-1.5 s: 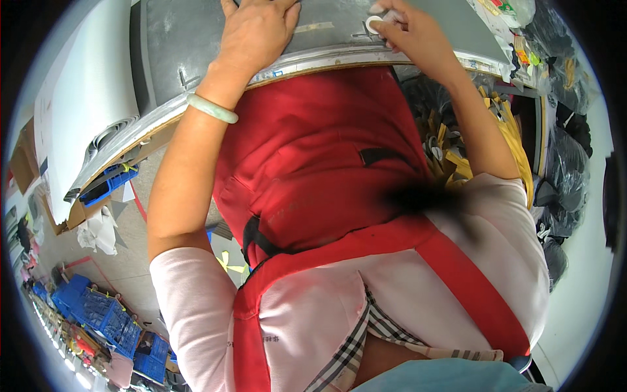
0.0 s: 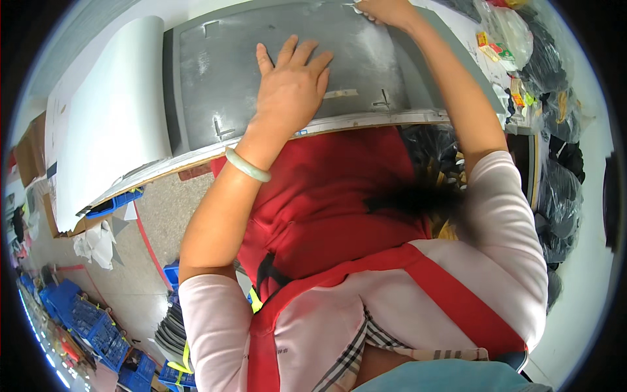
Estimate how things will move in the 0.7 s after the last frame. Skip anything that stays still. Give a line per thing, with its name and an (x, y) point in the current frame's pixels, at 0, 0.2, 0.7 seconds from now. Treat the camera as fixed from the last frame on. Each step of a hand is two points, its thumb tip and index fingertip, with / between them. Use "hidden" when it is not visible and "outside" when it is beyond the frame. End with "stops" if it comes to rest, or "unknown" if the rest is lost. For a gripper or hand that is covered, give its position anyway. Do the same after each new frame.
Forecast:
white marking chalk: (359, 9) outside (212, 20)
right hand: (354, 2)/(356, 2) outside (209, 19)/(217, 16)

